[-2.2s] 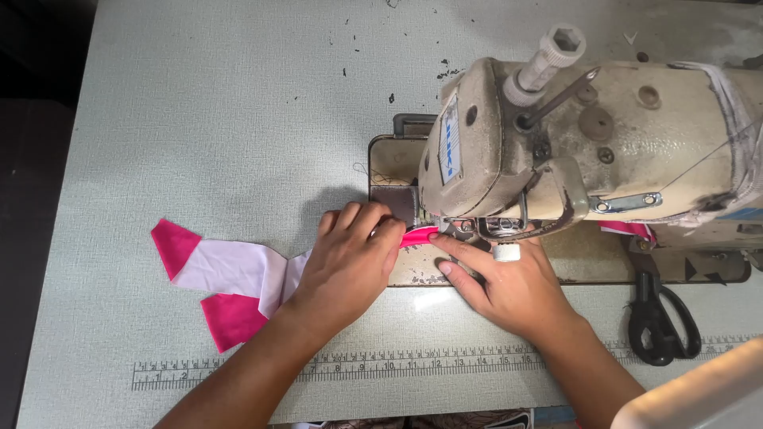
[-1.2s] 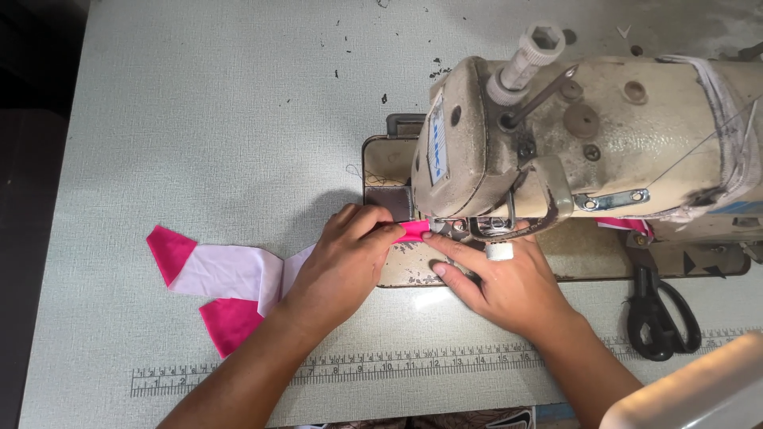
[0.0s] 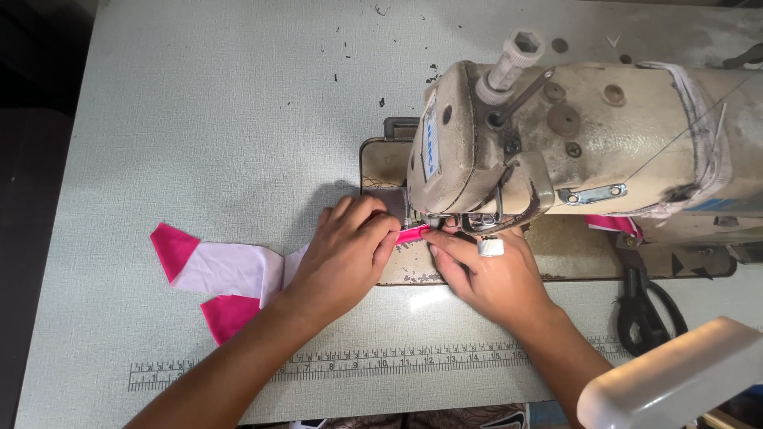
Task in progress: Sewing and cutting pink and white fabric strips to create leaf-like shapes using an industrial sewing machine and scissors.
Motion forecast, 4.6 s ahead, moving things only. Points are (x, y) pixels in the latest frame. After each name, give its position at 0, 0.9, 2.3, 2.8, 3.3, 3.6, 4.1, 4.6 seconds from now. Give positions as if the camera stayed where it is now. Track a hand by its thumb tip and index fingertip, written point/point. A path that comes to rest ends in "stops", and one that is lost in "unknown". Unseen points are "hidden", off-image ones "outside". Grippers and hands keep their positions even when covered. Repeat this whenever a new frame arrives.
pink and white fabric strip: (254, 273) (254, 271) (147, 296) (94, 320) (51, 346) (249, 274) (232, 331) (232, 348)
left hand: (392, 234)/(392, 237) (393, 224)/(401, 226) outside outside outside (219, 335)/(232, 312) (392, 413)/(385, 358) (404, 419)/(406, 407)
right hand: (438, 248)/(425, 240) (442, 251)/(431, 238) (440, 251)/(426, 225) (439, 247)/(425, 225) (440, 248)/(427, 225) (440, 264)/(432, 228) (411, 396)/(397, 388) (422, 412)/(413, 402)

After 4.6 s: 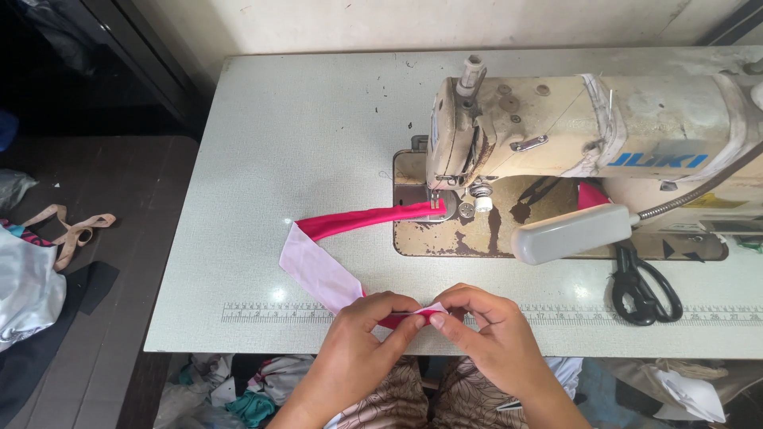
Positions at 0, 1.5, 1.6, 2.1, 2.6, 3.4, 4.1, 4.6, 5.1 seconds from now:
pink and white fabric strip: (308, 260) (310, 261) (306, 260) (307, 253) (326, 235) (333, 233) stops
left hand: (421, 317)/(423, 316) (417, 297)/(420, 313) (416, 296)/(419, 313) (416, 279)/(416, 288) (419, 201)/(416, 209) (416, 206)/(415, 211) (418, 204)/(418, 206) (419, 206)/(425, 206) (417, 219)/(424, 218)
right hand: (435, 316)/(429, 315) (448, 311)/(444, 305) (448, 313)/(444, 305) (454, 294)/(452, 288) (452, 214)/(450, 210) (449, 213)/(451, 212) (450, 217)/(459, 215) (450, 219)/(465, 215) (450, 209)/(465, 204)

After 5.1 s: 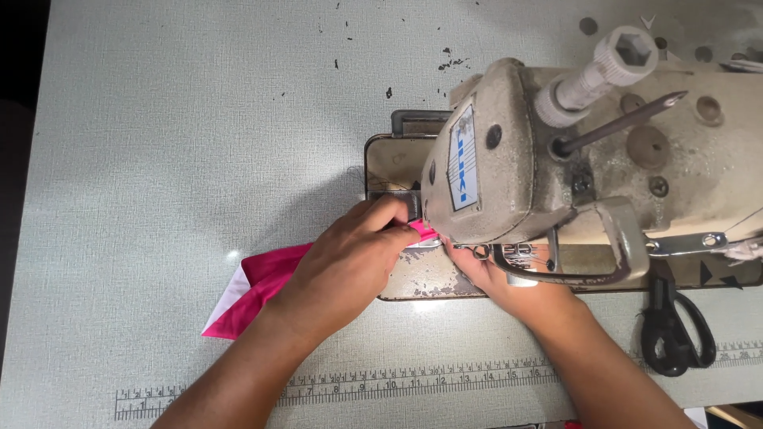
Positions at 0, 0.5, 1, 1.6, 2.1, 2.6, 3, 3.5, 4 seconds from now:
left hand: (397, 247)/(406, 246) (406, 249)/(398, 263) stops
right hand: (445, 236)/(466, 226) (444, 229)/(464, 220) (446, 232)/(466, 222) (438, 227)/(458, 217) (442, 233)/(463, 221) (439, 238)/(461, 227) (437, 237)/(459, 224) (442, 234)/(463, 231) (440, 237)/(457, 240)

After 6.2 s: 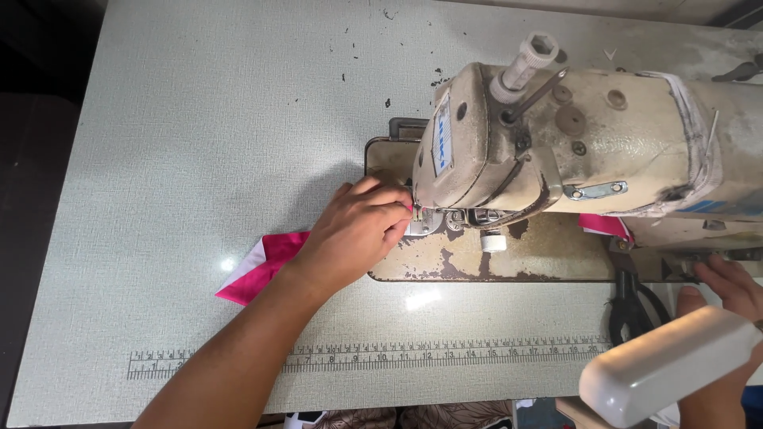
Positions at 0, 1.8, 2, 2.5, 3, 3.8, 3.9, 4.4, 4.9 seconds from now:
pink and white fabric strip: (278, 256) (229, 250) (146, 276) (145, 368) (142, 376) (133, 376) (132, 375) (130, 366) (130, 362)
small black thread snips: hidden hidden hidden hidden (337, 358) (299, 357) (305, 355) (325, 328) (309, 332)
left hand: (401, 218)/(397, 230) (323, 170)/(323, 171) (239, 181)/(236, 186) (275, 351)/(265, 315) (277, 378)/(263, 341) (265, 376)/(256, 344) (265, 379)/(258, 349) (245, 410)/(264, 391) (243, 409)/(263, 394)

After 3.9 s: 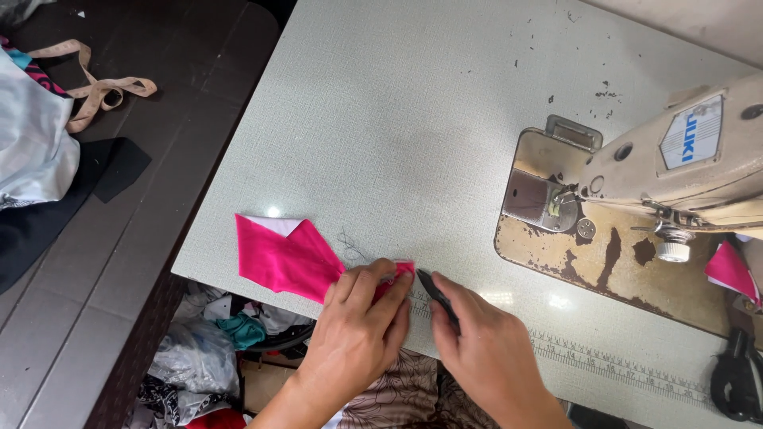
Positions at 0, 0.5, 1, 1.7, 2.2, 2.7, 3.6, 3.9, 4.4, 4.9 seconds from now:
pink and white fabric strip: (302, 260) (298, 252) (297, 249) (418, 336) outside outside (489, 395) (481, 389) (481, 370) (522, 242)
small black thread snips: (438, 297) (457, 280) (441, 279) (613, 305) (613, 305) (613, 305) (613, 305) (613, 305) (613, 305) hidden
left hand: (408, 303)/(409, 275) (388, 323)/(405, 313) (384, 322)/(403, 316) (476, 381)/(485, 378) outside outside outside/(491, 353) (509, 420)/(488, 344) (486, 377)/(479, 318) (533, 219)/(506, 217)
right hand: (435, 309)/(436, 278) (476, 288)/(431, 282) (455, 279)/(422, 283) (558, 426)/(517, 359) outside outside outside outside (513, 416)/(510, 399) (536, 282)/(543, 286)

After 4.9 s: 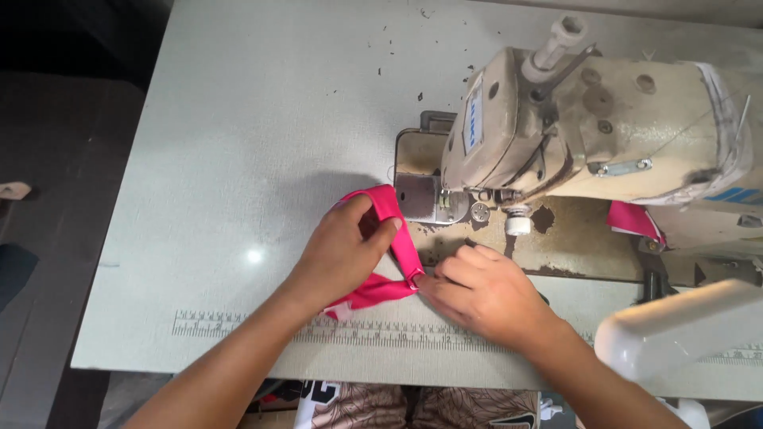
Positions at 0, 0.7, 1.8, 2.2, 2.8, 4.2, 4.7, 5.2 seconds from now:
pink and white fabric strip: (399, 250) (399, 268) (411, 246) (415, 243) (419, 224) (415, 190) (414, 188) (414, 159)
left hand: (400, 227)/(385, 228) (429, 205)/(428, 214) (411, 229)/(425, 197) (421, 216)/(430, 192) (390, 286)/(394, 274) (421, 251)/(415, 254) (420, 255)/(414, 253) (430, 224)/(425, 221)
right hand: (420, 287)/(429, 289) (423, 279)/(427, 276) (433, 273)/(432, 273) (432, 271)/(431, 260) (447, 268)/(433, 259) (453, 272)/(435, 249) (449, 277)/(432, 255) (458, 261)/(445, 226)

